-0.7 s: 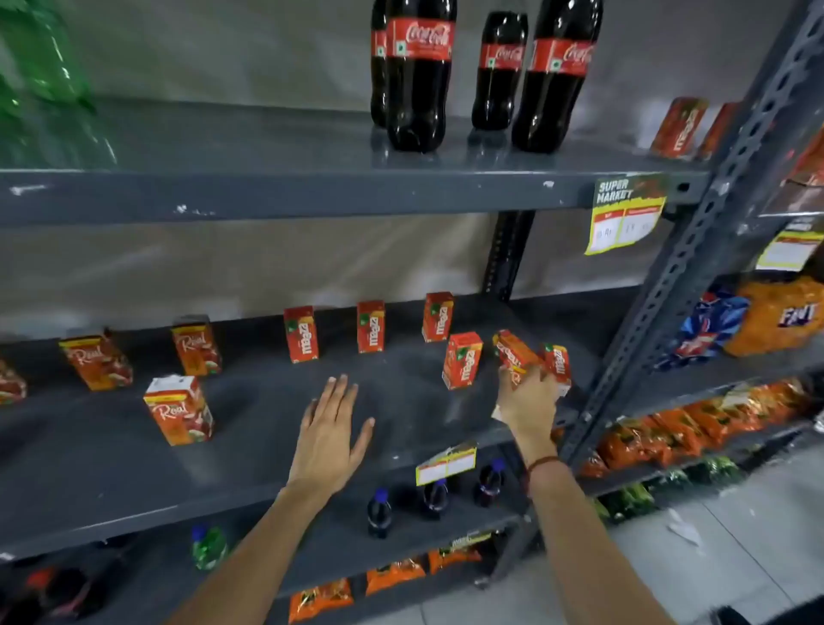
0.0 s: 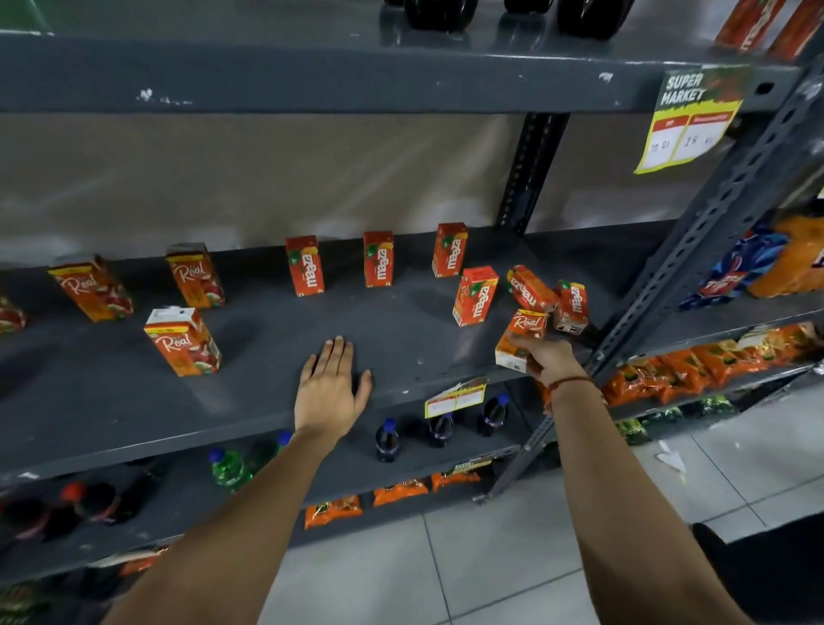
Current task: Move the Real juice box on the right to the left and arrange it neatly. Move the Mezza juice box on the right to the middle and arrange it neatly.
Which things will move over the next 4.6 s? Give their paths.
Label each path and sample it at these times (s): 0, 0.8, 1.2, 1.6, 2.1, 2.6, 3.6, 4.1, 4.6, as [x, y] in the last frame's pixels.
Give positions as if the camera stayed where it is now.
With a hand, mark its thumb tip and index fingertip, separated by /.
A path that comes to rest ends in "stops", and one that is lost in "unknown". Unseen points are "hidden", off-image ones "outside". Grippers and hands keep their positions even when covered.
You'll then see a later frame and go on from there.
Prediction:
orange Real juice box: [520, 340] [306, 349] [51, 378] [65, 357] stops
red Maaza juice box: [532, 289] [532, 289] [532, 289] [532, 289] [532, 289] [523, 284] [522, 295] [515, 332] [405, 306]
left hand: [365, 371]/[344, 349] [217, 413]/[226, 403] [80, 437]/[75, 427] [84, 439]/[79, 427] [209, 424]/[217, 403] [352, 375]/[338, 360] stops
right hand: [503, 335]/[516, 341] [290, 373]/[311, 345] [44, 408]/[80, 365] [68, 390]/[94, 347] [261, 380]/[253, 370] [518, 299]/[529, 292] [525, 292]/[535, 297] [518, 343]/[509, 348] [389, 331]/[408, 300]

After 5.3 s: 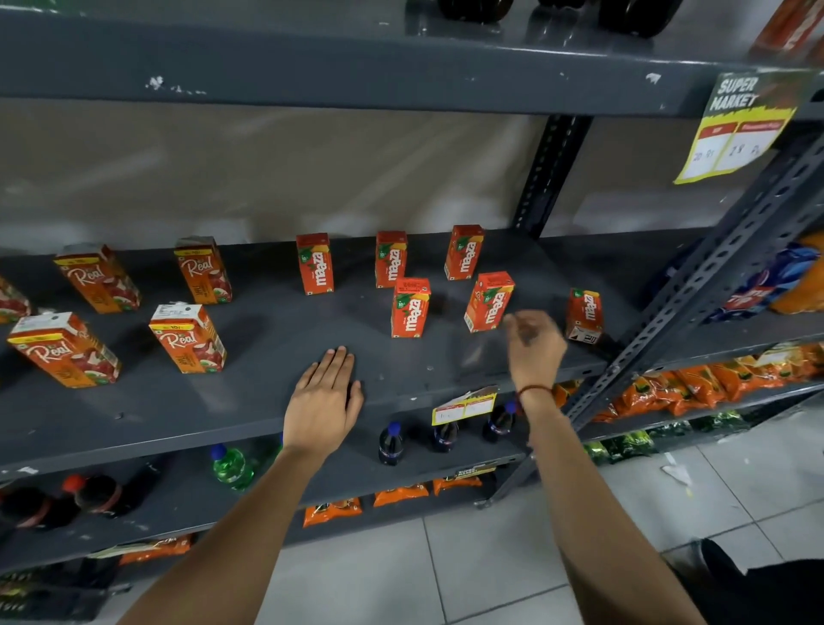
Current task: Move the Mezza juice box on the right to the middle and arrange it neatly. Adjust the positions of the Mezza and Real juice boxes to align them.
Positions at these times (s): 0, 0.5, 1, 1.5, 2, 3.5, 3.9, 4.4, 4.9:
red Maaza juice box: [585, 316] [580, 314] [538, 331] [376, 325] [326, 324] stops
left hand: [353, 383]/[344, 364] [354, 382]/[343, 363] [353, 383]/[343, 363] [345, 386]/[335, 368] [317, 388]/[308, 363] [341, 353]/[324, 327] [335, 359]/[313, 324] [136, 399]/[134, 407] [120, 365]/[71, 365]
right hand: [509, 318]/[515, 318] [563, 311]/[573, 313] [523, 334]/[537, 344] [366, 350]/[381, 320] [325, 347]/[342, 321] [399, 349]/[409, 318] [411, 356]/[431, 326] [235, 396]/[258, 364] [182, 373]/[205, 337]

